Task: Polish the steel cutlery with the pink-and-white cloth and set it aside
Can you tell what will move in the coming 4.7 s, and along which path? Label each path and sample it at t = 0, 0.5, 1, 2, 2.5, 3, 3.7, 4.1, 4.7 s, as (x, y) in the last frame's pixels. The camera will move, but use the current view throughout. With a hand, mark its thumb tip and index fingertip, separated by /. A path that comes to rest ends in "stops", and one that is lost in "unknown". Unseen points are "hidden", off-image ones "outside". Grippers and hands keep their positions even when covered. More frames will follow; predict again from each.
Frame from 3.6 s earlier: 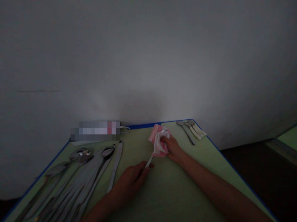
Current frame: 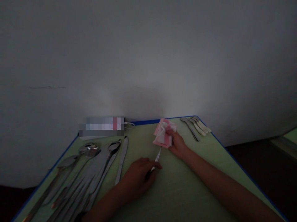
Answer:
pink-and-white cloth: (163, 133) (161, 133) (162, 137) (165, 136) (160, 140) (161, 137) stops
long-handled steel spoon: (161, 149) (160, 148) (158, 152) (160, 149) (156, 153) stops
right hand: (166, 131)/(166, 127) (164, 130)/(164, 127) (165, 130)/(163, 129) (172, 126)/(164, 128) (162, 136)/(161, 135) (164, 130)/(162, 129) stops

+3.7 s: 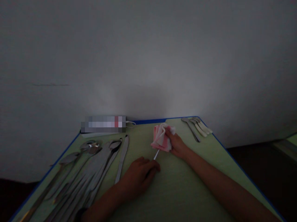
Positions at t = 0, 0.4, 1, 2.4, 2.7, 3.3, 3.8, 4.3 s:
pink-and-white cloth: (161, 137) (161, 137) (161, 137) (162, 139) (162, 138) (157, 136) (164, 126) (150, 137)
long-handled steel spoon: (158, 151) (158, 151) (158, 151) (157, 152) (158, 151) (156, 149) (159, 140) (154, 139)
left hand: (155, 169)/(159, 171) (154, 169)/(159, 172) (154, 169)/(159, 171) (155, 169)/(159, 172) (155, 168)/(160, 171) (152, 164)/(158, 166) (152, 159)/(155, 152) (150, 155)/(153, 160)
right hand: (165, 130)/(163, 130) (165, 129)/(163, 130) (165, 129)/(163, 130) (163, 135)/(163, 134) (163, 131)/(162, 130) (163, 130)/(158, 134) (170, 121)/(167, 123) (157, 129)/(153, 132)

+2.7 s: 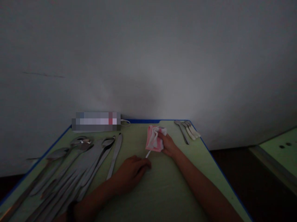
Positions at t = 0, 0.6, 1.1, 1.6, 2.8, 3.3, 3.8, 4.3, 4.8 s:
pink-and-white cloth: (155, 139) (151, 137) (158, 128) (144, 137) (158, 128) (144, 139) (164, 126) (162, 126) (144, 140)
long-handled steel spoon: (150, 152) (148, 149) (152, 141) (147, 140) (154, 142) (151, 137) (153, 141) (156, 142) (149, 141)
left hand: (147, 167)/(150, 170) (144, 163)/(149, 165) (144, 159)/(148, 152) (143, 155)/(145, 160) (145, 158)/(147, 167) (143, 155)/(142, 165) (143, 156)/(138, 169) (146, 161)/(142, 173) (145, 157)/(141, 170)
right hand: (157, 133)/(156, 131) (157, 132)/(151, 136) (164, 124)/(161, 126) (152, 131)/(147, 133) (163, 125)/(157, 130) (153, 133)/(146, 137) (167, 122)/(165, 118) (169, 122)/(160, 125) (151, 133)/(145, 140)

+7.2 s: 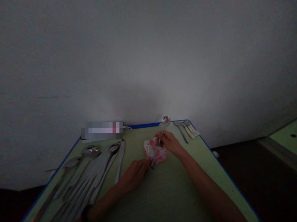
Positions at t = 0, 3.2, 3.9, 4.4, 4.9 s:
pink-and-white cloth: (155, 151) (147, 135) (151, 140) (140, 121) (133, 124)
long-handled steel spoon: (159, 142) (174, 135) stops
long-handled steel spoon: (58, 183) hidden (109, 145) (114, 141) (121, 138)
right hand: (160, 132)/(155, 136) (151, 135)/(151, 137) (154, 132)/(152, 134) (152, 122)/(151, 118) (134, 122)/(145, 115)

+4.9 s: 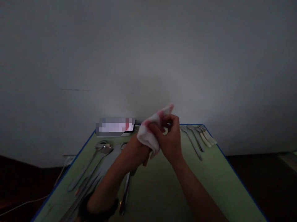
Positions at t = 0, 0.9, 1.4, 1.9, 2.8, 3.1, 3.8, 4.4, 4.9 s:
pink-and-white cloth: (153, 128) (164, 123) (167, 122) (168, 124) (172, 131) (170, 125) (177, 134) (163, 127) (171, 126)
long-handled steel spoon: (139, 142) (154, 138) (154, 137) (155, 138) (157, 140) (163, 138) (158, 135) (157, 134) (154, 136)
left hand: (153, 144)/(156, 149) (160, 142)/(159, 152) (150, 144)/(148, 159) (155, 142)/(153, 158) (154, 146)/(151, 160) (166, 142)/(163, 156) unknown
right hand: (154, 125)/(165, 118) (170, 118)/(158, 119) (178, 116)/(171, 123) (170, 118)/(168, 121) (175, 124)/(171, 123) (173, 122)/(166, 131) (179, 125)/(175, 121) (171, 122)/(163, 126) (177, 119)/(173, 117)

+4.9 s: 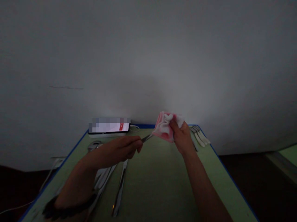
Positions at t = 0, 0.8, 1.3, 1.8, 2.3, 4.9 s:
pink-and-white cloth: (166, 126) (168, 126) (156, 131) (168, 127) (153, 134) (164, 158)
long-handled steel spoon: (149, 136) (151, 137) (152, 135) (151, 136) (156, 135) (187, 143)
left hand: (144, 143)/(140, 154) (142, 144)/(138, 155) (151, 143)/(150, 151) (138, 147)/(145, 149) (153, 145)/(151, 157) (90, 154)/(80, 161)
right hand: (172, 119)/(168, 117) (172, 119)/(170, 116) (165, 126)/(157, 134) (172, 121)/(170, 117) (159, 130)/(153, 131) (183, 136)/(184, 138)

